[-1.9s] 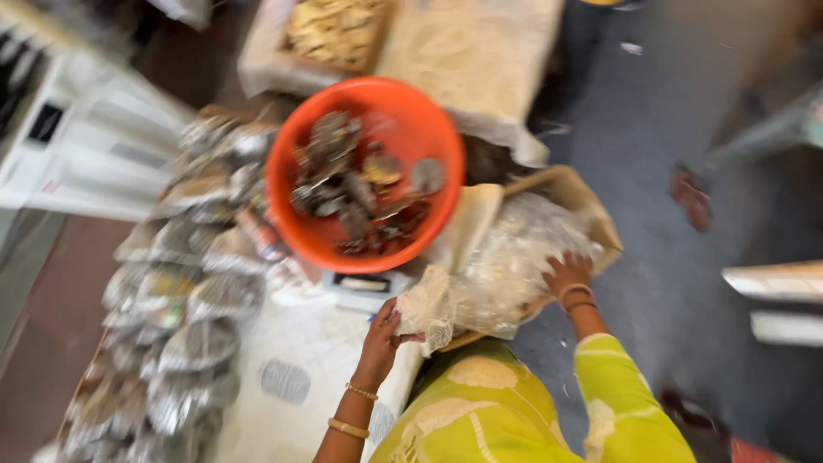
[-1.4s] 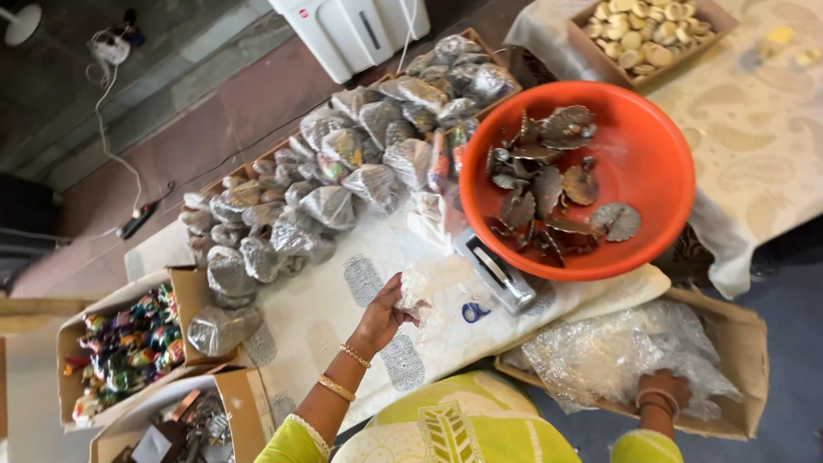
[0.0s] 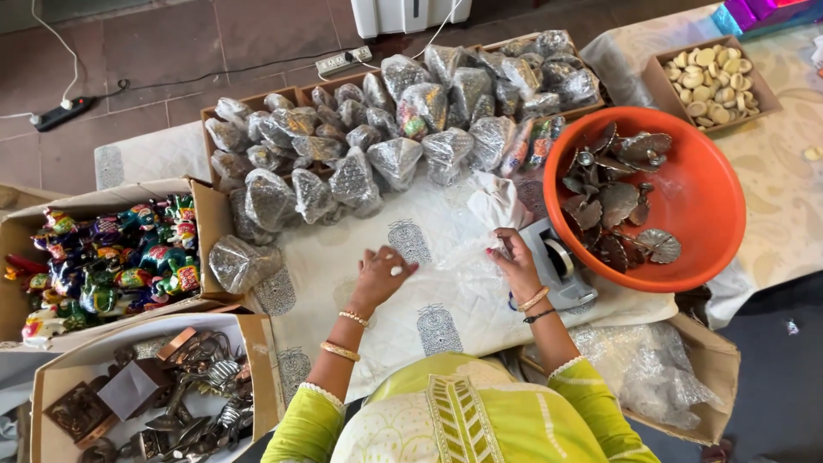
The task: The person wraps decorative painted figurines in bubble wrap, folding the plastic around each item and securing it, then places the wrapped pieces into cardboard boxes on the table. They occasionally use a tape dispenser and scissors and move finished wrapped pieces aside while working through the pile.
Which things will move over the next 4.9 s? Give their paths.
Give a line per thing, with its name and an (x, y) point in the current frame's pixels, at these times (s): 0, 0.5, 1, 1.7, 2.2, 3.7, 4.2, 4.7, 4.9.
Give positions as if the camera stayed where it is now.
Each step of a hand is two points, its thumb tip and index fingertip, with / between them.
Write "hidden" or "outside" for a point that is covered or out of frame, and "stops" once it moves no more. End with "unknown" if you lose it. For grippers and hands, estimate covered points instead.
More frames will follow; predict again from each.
clear plastic wrap sheet: (457, 264) (451, 262) (448, 244) (447, 260) (452, 255) (450, 254) (459, 252) stops
left hand: (418, 268)/(410, 264) (428, 249)/(424, 243) (417, 238)/(408, 230) (418, 241)/(409, 234) (423, 237)/(420, 237) (402, 243)/(394, 228) (438, 320)/(449, 285) (460, 281)/(466, 248) (455, 293)/(461, 243)
right hand: (487, 253)/(492, 236) (476, 247)/(475, 238) (488, 224)/(489, 221) (483, 224)/(481, 237) (490, 221)/(486, 238) (489, 233)/(490, 238) (506, 225)/(512, 221) (493, 255)/(513, 246) (503, 270)/(512, 259)

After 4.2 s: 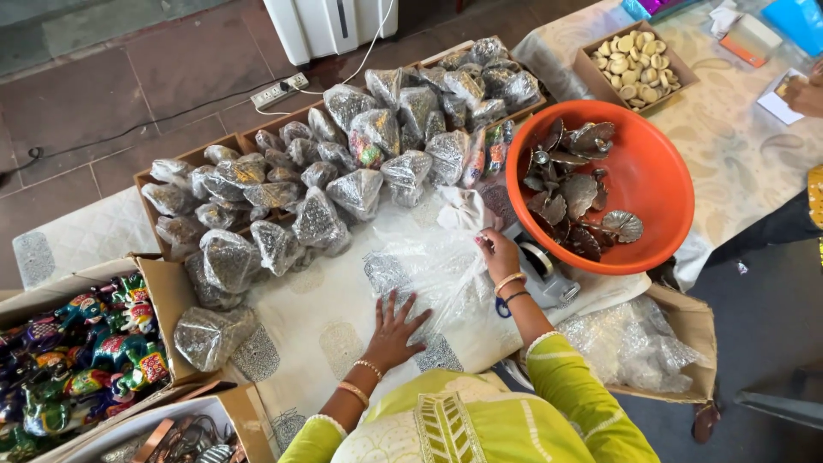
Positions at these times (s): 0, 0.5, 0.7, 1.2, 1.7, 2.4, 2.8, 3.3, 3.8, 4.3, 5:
clear plastic wrap sheet: (435, 274) (436, 273) (440, 276) (442, 281) (452, 289) (459, 269) (477, 319) (448, 278) (435, 269) stops
left hand: (427, 348)/(431, 309) (441, 303)/(440, 268) (439, 315)/(434, 263) (440, 283)/(434, 271) (434, 257)/(439, 255) (459, 346)/(466, 299) (427, 317)/(429, 314) (432, 318)/(419, 293) (409, 299)/(411, 297) (432, 285)/(424, 265) (413, 278)/(409, 257)
right hand: (475, 238)/(480, 233) (468, 271)/(486, 258) (480, 282)/(487, 269) (497, 287)/(494, 282) (507, 293)/(510, 293) (515, 292)/(509, 283) (523, 294)/(518, 289) (458, 234)/(466, 224) (469, 302)/(469, 275) (472, 307)/(468, 275) (479, 315)/(474, 286)

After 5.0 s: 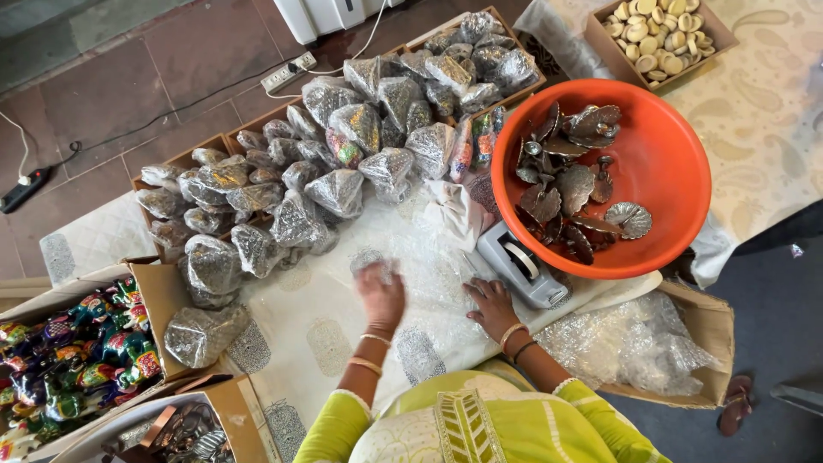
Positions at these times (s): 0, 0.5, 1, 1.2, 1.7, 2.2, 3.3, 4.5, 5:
clear plastic wrap sheet: (418, 273) (419, 283) (418, 289) (418, 291) (420, 290) (403, 286) stops
metal peacock figurine: (593, 126) (593, 126) (593, 126) (593, 126) (593, 126) (593, 126) (593, 126) (592, 147) (586, 167)
left hand: (400, 280)/(395, 259) (454, 300)/(453, 265) (451, 264)/(446, 238) (449, 262)/(439, 231) (425, 236)/(422, 217) (396, 313)/(380, 279) (382, 309)/(364, 282) stops
right hand: (468, 317)/(464, 287) (491, 335)/(487, 308) (466, 329)/(468, 290) (465, 332)/(473, 289) (467, 334)/(475, 289) (467, 332)/(473, 292) (624, 187)/(620, 185) (587, 158)/(583, 153) (598, 149)/(600, 142)

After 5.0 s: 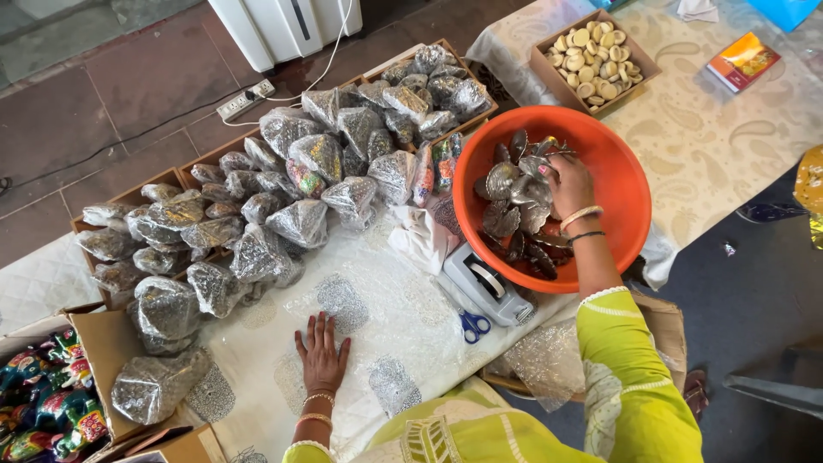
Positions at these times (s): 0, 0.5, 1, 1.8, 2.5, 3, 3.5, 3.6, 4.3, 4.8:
metal peacock figurine: (536, 188) (518, 247) (392, 328) (370, 311) (367, 307) (364, 303) (370, 308) (373, 307) (380, 294) (373, 306)
white cloth: (420, 237) (420, 237) (420, 237) (387, 260) (388, 255) (391, 290) (387, 274) (409, 277) (432, 316) (408, 296)
left hand: (348, 337)/(330, 314) (344, 334)/(331, 319) (387, 346)/(383, 326) (374, 323)/(356, 304) (379, 320)/(363, 300) (365, 316)/(355, 298) (372, 325)/(363, 302) (371, 326)/(362, 304) (381, 314)/(375, 296) (373, 316)/(375, 301)
right hand: (546, 170)/(547, 163) (536, 226)/(535, 230) (409, 278)/(401, 279) (398, 278)/(398, 271) (382, 308)/(377, 286) (388, 334)/(375, 320) (391, 289)/(392, 278) (407, 287)/(409, 276) (429, 331)/(430, 314) (410, 302)/(394, 306)

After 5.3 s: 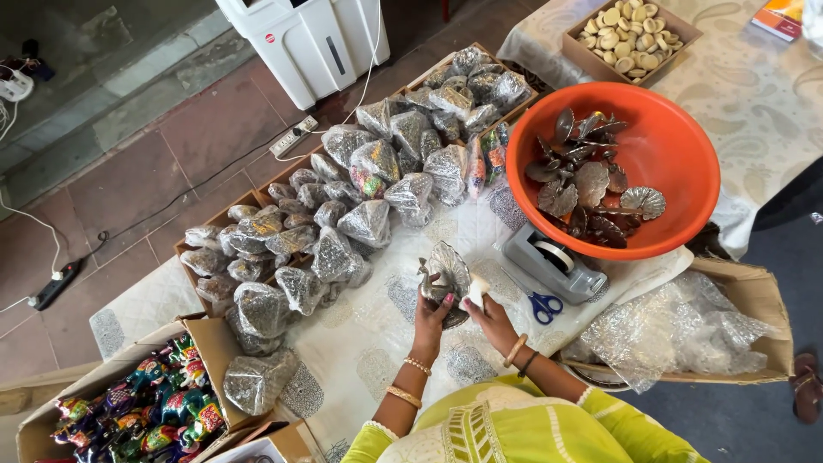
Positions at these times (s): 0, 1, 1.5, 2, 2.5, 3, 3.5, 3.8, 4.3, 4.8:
clear plastic wrap sheet: (433, 306) (433, 306) (433, 306) (427, 321) (424, 325) (428, 325) (427, 328) (427, 327) (434, 323) (436, 323)
metal peacock figurine: (442, 280) (445, 290) (449, 296) (490, 288) (498, 282) (478, 314) (420, 309) (409, 309) stops
white cloth: (477, 291) (486, 256) (480, 222) stops
left hand: (451, 300)/(439, 277) (448, 317)/(435, 298) (452, 319)/(439, 301) (452, 350)/(429, 306) (410, 330)/(405, 310) (409, 302)/(427, 261) (377, 296)/(380, 281) (399, 309)/(391, 289) stops
right hand: (467, 302)/(469, 306) (481, 251)/(482, 236) (481, 291)/(479, 263) (506, 286)/(487, 298) (514, 273)/(496, 279) (480, 340)/(473, 318) (443, 324)/(412, 294) (437, 322)/(406, 304) (448, 293)/(438, 277) (450, 301)/(444, 291)

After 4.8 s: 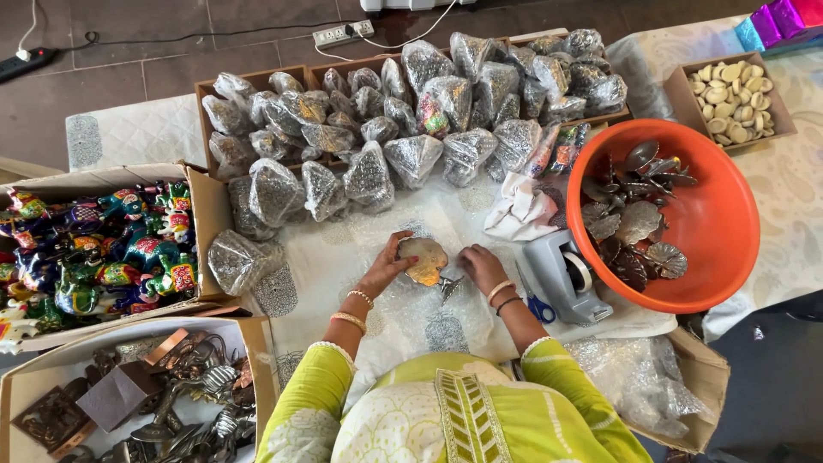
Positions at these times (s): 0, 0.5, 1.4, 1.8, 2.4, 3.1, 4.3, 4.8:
clear plastic wrap sheet: (431, 283) (440, 276) (433, 285) (435, 284) (427, 284) (424, 283) (422, 278) (414, 281)
left hand: (417, 260)/(414, 235) (420, 261)/(417, 233) (406, 246)/(410, 231) (395, 244)/(403, 225) (381, 240)/(393, 224) (405, 246)/(402, 242) (406, 292)/(397, 274) (359, 313)/(366, 295)
right hand: (459, 269)/(459, 257) (489, 254)/(492, 250) (449, 301)/(458, 267) (450, 301)/(460, 266) (444, 308)/(449, 272) (443, 310)/(447, 272) (447, 317)/(429, 278) (448, 317)/(436, 279)

